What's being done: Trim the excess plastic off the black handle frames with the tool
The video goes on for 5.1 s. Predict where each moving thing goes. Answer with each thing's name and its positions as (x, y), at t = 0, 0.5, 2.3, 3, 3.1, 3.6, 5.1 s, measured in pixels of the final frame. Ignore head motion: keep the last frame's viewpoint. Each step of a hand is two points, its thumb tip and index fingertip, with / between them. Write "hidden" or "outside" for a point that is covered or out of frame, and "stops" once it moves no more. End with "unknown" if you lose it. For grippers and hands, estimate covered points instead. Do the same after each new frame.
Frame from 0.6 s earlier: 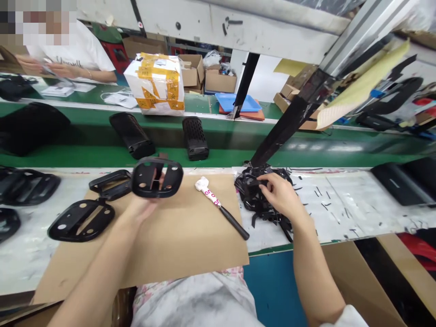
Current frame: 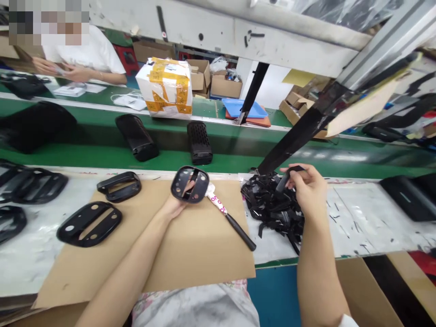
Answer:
black slotted plastic frame: (190, 184) (198, 191) (201, 191) (201, 188) (201, 189) (202, 189) (217, 184)
black U-shaped handle strip: (286, 178) (204, 180) (203, 189) (193, 186) (193, 189) (192, 190) (202, 179)
left hand: (197, 184)/(196, 179) (195, 183)/(200, 188) (197, 179)/(200, 181) (194, 178)/(197, 180) (192, 177)/(197, 183) (191, 176)/(194, 184) (196, 181)/(200, 192)
right hand: (288, 171)/(290, 167) (206, 174)/(204, 173) (210, 179)/(210, 178) (193, 193)/(200, 171) (194, 193)/(200, 172) (195, 194)/(200, 173) (213, 187)/(216, 167)

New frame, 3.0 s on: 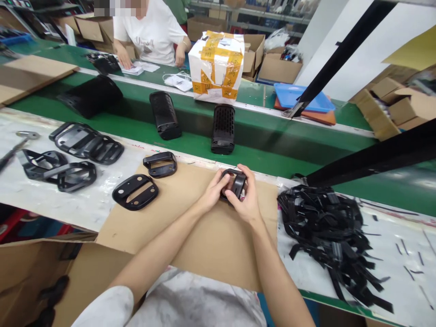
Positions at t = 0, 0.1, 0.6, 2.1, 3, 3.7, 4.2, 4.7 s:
hammer with white wrapped head and black grip: hidden hidden hidden hidden (255, 230) (254, 230) (262, 229) (248, 208)
black slotted plastic frame: (235, 186) (236, 187) (237, 188) (255, 188) (232, 189) (235, 190) (230, 192) (219, 193)
black U-shaped handle strip: (227, 182) (226, 185) (225, 185) (239, 177) (221, 186) (223, 187) (219, 191) (221, 190)
left hand: (229, 173)/(231, 176) (227, 172)/(230, 178) (227, 170)/(228, 179) (232, 178)/(233, 190) (229, 181)/(219, 190) (233, 183)/(226, 195) (226, 176)/(215, 188) (212, 165)/(205, 185)
right hand: (226, 190)/(238, 167) (227, 190)/(237, 168) (229, 191)/(237, 170) (251, 191)/(258, 167) (252, 223)/(248, 224) (249, 224)/(247, 230) (257, 223)/(254, 224) (235, 221)/(239, 210)

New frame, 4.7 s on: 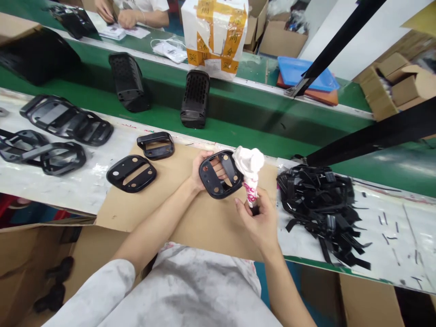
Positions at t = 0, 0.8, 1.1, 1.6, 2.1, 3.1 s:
hammer with white wrapped head and black grip: (251, 186) (258, 203) (246, 204) (260, 204) (255, 196) (289, 216)
black slotted plastic frame: (221, 174) (237, 170) (238, 170) (239, 168) (222, 168) (247, 183)
black U-shaped handle strip: (223, 170) (225, 168) (225, 166) (225, 166) (228, 167) (235, 168)
left hand: (213, 144)/(206, 166) (236, 159)/(224, 171) (236, 160)/(225, 173) (236, 160)/(226, 173) (211, 139)/(204, 162) (231, 169)/(242, 160)
right hand: (238, 199)/(242, 189) (256, 193)/(250, 193) (252, 197)/(245, 203) (254, 198)/(246, 199) (255, 196)/(251, 191) (249, 164)/(249, 156)

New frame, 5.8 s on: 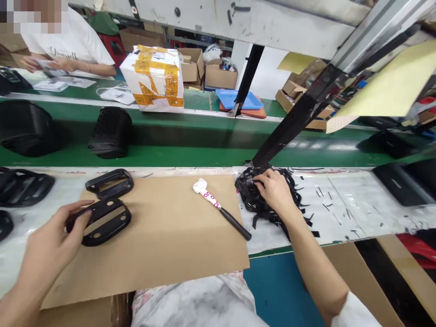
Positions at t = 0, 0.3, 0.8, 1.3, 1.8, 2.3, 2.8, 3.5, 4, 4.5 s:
black slotted plastic frame: (101, 222) (127, 201) (148, 210) (170, 196) (190, 185) (192, 190) (192, 191) (192, 193) (192, 195) (201, 198)
black U-shaped handle strip: hidden hidden (262, 166) (243, 171) (196, 181) (196, 187) (185, 190) (184, 194) (181, 196) (189, 198)
left hand: (93, 210)/(93, 203) (118, 194)/(116, 189) (150, 198)/(143, 200) unknown
right hand: (258, 180)/(254, 179) (268, 169)/(263, 167) (267, 160)/(265, 156) (253, 158)/(252, 153) (201, 172)/(195, 169) (206, 177)/(202, 171) (203, 181)/(199, 177) (199, 182)/(194, 177) (199, 181)/(193, 177) (202, 186)/(195, 180)

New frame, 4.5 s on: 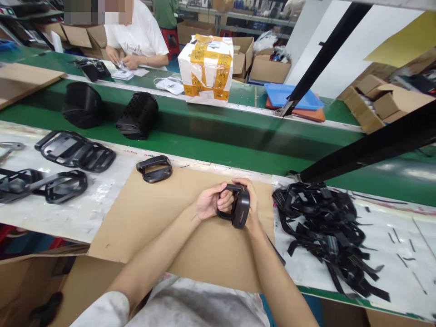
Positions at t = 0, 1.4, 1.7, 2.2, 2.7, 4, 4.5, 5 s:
hammer with white wrapped head and black grip: (280, 257) (280, 257) (280, 257) (250, 217) (252, 237) hidden (239, 213) (252, 216)
black slotted plastic frame: (239, 206) (252, 197) (241, 197) (217, 184) (230, 192) (222, 197) (214, 196) (241, 204)
black U-shaped handle strip: (223, 201) (236, 183) (228, 187) (206, 182) (220, 191) hidden hidden (228, 200)
left hand: (227, 179)/(220, 196) (229, 184)/(228, 196) (229, 181)/(232, 194) (210, 168)/(202, 181) (225, 179)/(217, 192) (214, 170)/(204, 189) (210, 171)/(202, 187) (226, 182)/(228, 185)

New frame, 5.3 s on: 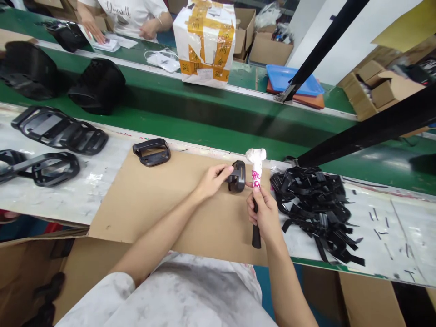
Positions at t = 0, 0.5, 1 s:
hammer with white wrapped head and black grip: (256, 195) (245, 207) (244, 208)
black U-shaped handle strip: (229, 177) (220, 170) (223, 171)
right hand: (251, 187)/(248, 189) (244, 201)/(238, 198) (246, 201)/(240, 201)

